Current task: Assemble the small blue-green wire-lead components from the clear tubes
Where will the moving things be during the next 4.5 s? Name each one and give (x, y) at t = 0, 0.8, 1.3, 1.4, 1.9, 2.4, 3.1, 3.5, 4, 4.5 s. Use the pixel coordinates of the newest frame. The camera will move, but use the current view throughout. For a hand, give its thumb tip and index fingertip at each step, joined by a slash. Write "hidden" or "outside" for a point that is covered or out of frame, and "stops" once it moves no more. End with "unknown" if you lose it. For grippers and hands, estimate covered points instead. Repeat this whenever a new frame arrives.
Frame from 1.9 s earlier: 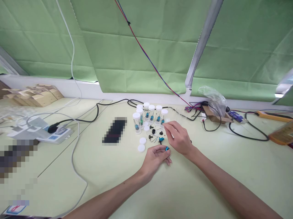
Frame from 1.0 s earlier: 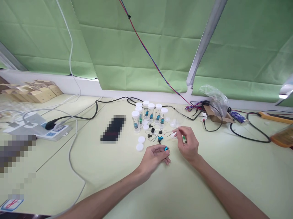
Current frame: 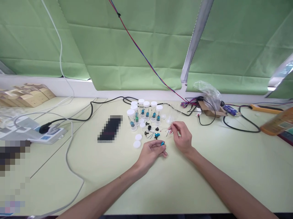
right hand: (174, 128)/(171, 125) (173, 126)/(171, 122) (171, 126)/(170, 123) (170, 127)/(169, 123) (169, 127)/(169, 124) (168, 127)/(168, 125) (168, 127)/(167, 125) (167, 127)/(167, 125) (167, 128)/(166, 126) (166, 129)/(165, 127)

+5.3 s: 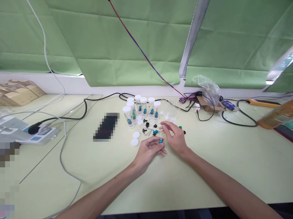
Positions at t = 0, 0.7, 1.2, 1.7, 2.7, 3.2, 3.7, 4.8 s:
small blue metal component: (161, 141) (149, 128) (148, 128) (149, 130) (152, 132) (150, 130) (151, 131) (153, 133)
thin metal rod: (161, 133) (149, 122) (149, 122) (149, 123) (151, 125) (150, 124) (151, 124) (152, 126)
left hand: (166, 144)/(165, 141) (153, 131)/(152, 130) (152, 130)/(151, 128) (154, 132)/(153, 130) (156, 134)/(155, 132) (155, 133)/(153, 130) (155, 133)/(153, 130) (157, 134)/(155, 133)
right hand: (165, 127)/(161, 124) (159, 134)/(154, 132) (152, 140)/(148, 138) (153, 138)/(150, 139) (155, 139)/(153, 140) (155, 135)/(153, 137) (164, 130)/(161, 132) (167, 129)/(164, 128)

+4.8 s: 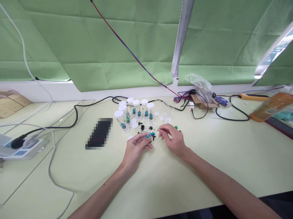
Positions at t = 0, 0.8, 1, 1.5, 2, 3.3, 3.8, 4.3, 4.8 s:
small metal hex key: (156, 130) (153, 135) (153, 136) stops
left hand: (152, 138)/(150, 136) (156, 141)/(154, 139) stops
right hand: (162, 131)/(158, 131) (159, 134)/(156, 132) (159, 135)/(155, 133) (157, 136)/(154, 134) (157, 136)/(154, 135) (157, 136)/(153, 135) stops

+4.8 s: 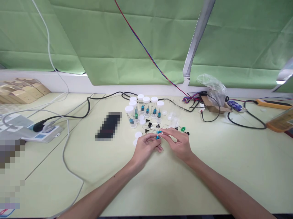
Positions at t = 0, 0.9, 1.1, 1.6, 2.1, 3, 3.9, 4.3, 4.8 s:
small blue metal component: (158, 137) (157, 137) (156, 137) (153, 135) stops
thin metal rod: (158, 130) (157, 130) (156, 129) (154, 128) stops
left hand: (163, 139)/(162, 138) (163, 138)/(161, 137) (162, 137)/(160, 136) (159, 136)/(156, 134) (158, 135)/(155, 132) stops
right hand: (164, 135)/(160, 131) (164, 135)/(163, 134) (165, 134)/(163, 135) (165, 135)/(161, 136) (164, 135)/(162, 136) (164, 135)/(162, 138) (163, 135)/(163, 142) stops

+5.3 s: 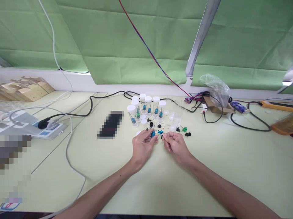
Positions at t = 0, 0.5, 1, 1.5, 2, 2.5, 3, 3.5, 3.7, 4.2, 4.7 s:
right hand: (162, 133)/(166, 142) (162, 134)/(167, 141) (162, 136)/(166, 141) (163, 133)/(166, 139) (164, 131)/(163, 139) (164, 131)/(163, 141) (158, 143)/(162, 151) (158, 140)/(162, 150) (162, 133)/(162, 144) (165, 130)/(165, 139) (161, 133)/(162, 143)

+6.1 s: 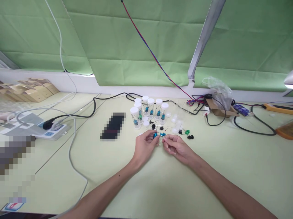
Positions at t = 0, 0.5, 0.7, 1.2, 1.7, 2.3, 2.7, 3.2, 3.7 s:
small metal hex key: (162, 136) (161, 138) (161, 138) (160, 140) (160, 139) (160, 137) (160, 141) stops
right hand: (164, 139)/(164, 144) (161, 140)/(166, 150) (162, 141)/(165, 150) (162, 142)/(168, 152) (161, 141)/(165, 151) (163, 137)/(162, 148) (160, 142)/(163, 153) (160, 146)/(171, 154) (161, 145)/(173, 151)

